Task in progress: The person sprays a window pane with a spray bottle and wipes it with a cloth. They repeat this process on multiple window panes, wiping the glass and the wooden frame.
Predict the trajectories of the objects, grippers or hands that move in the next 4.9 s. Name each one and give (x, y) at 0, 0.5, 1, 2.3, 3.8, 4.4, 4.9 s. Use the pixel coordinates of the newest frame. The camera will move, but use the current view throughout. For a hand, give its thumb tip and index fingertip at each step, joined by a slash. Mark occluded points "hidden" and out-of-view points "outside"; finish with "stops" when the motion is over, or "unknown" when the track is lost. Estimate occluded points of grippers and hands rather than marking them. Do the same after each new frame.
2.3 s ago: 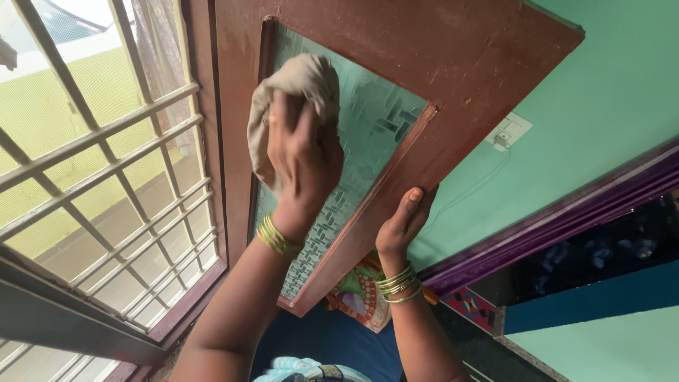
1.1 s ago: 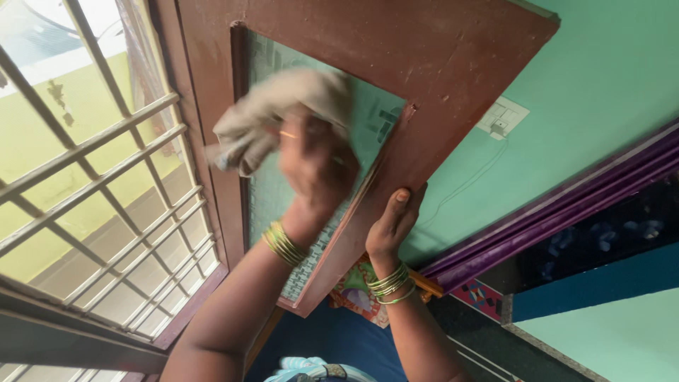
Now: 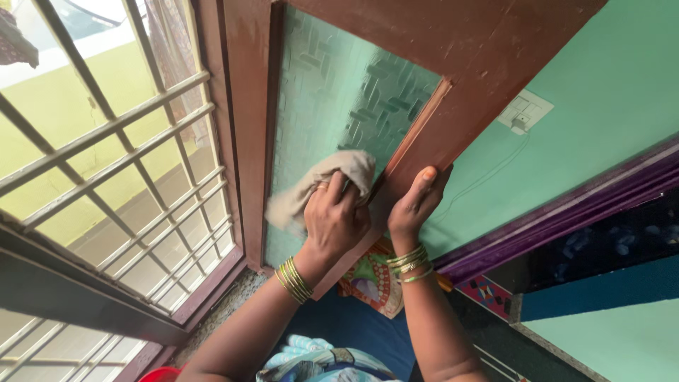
beige cleaning cloth: (321, 183) (367, 119) (370, 100) (285, 108) (356, 168) (345, 181) (321, 201)
left hand: (358, 203)/(358, 186) (377, 157)/(376, 128) (371, 140)/(376, 111) (311, 127)/(306, 107) (356, 195)/(364, 179) (345, 209)/(351, 192) (328, 220)/(326, 208)
right hand: (432, 172)/(440, 146) (433, 176)/(440, 147) (433, 178)/(442, 148) (424, 178)/(443, 150) (423, 174)/(433, 148) (430, 179)/(400, 133) (414, 171)/(397, 158)

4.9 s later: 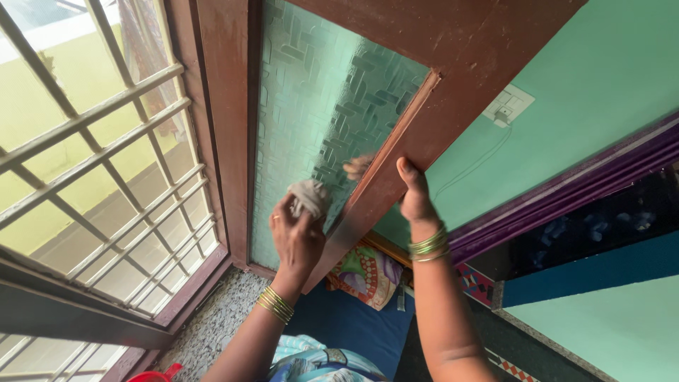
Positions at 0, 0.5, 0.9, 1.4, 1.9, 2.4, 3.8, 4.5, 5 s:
beige cleaning cloth: (310, 197) (328, 177) (267, 125) (260, 225) (347, 220) hidden hidden (356, 325) (323, 308)
brown wooden window shutter with patterned glass: (329, 119) (326, 123) (330, 132) (329, 136) (321, 133) (327, 125) (322, 139) (322, 145) (324, 151)
left hand: (317, 216)/(315, 204) (338, 195)/(342, 184) (283, 140)/(275, 136) (279, 232)/(274, 225) (358, 248)/(354, 222) (353, 229)/(336, 204) (358, 242)/(334, 212) (358, 265)/(335, 222) (332, 327)/(303, 290)
right hand: (403, 165)/(385, 153) (400, 169)/(401, 155) (402, 173)/(380, 163) (399, 175)/(389, 159) (387, 232)/(408, 197) (416, 156)/(411, 138) (356, 224)/(356, 206) (358, 291)/(357, 288) (332, 296)/(332, 290)

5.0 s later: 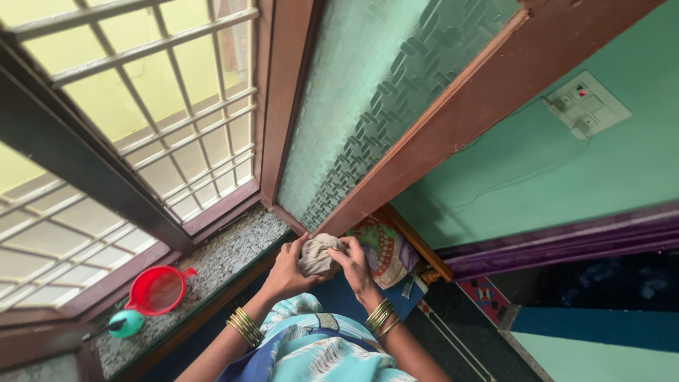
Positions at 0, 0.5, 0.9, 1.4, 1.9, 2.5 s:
beige cleaning cloth: (320, 256) (320, 174) (345, 170) (306, 201) (289, 199) (256, 317)
brown wooden window shutter with patterned glass: (373, 95) (373, 95) (370, 89) (366, 89) (367, 101) (323, 126)
left hand: (324, 277)/(306, 233) (330, 193)/(323, 167) (345, 185)/(344, 171) (308, 188)/(303, 183) (317, 193)/(301, 181) (252, 311)/(240, 301)
right hand: (333, 248)/(334, 243) (415, 170)/(448, 144) (425, 148)/(454, 128) (421, 146)/(450, 125) (424, 146)/(451, 125) (345, 191)/(361, 179)

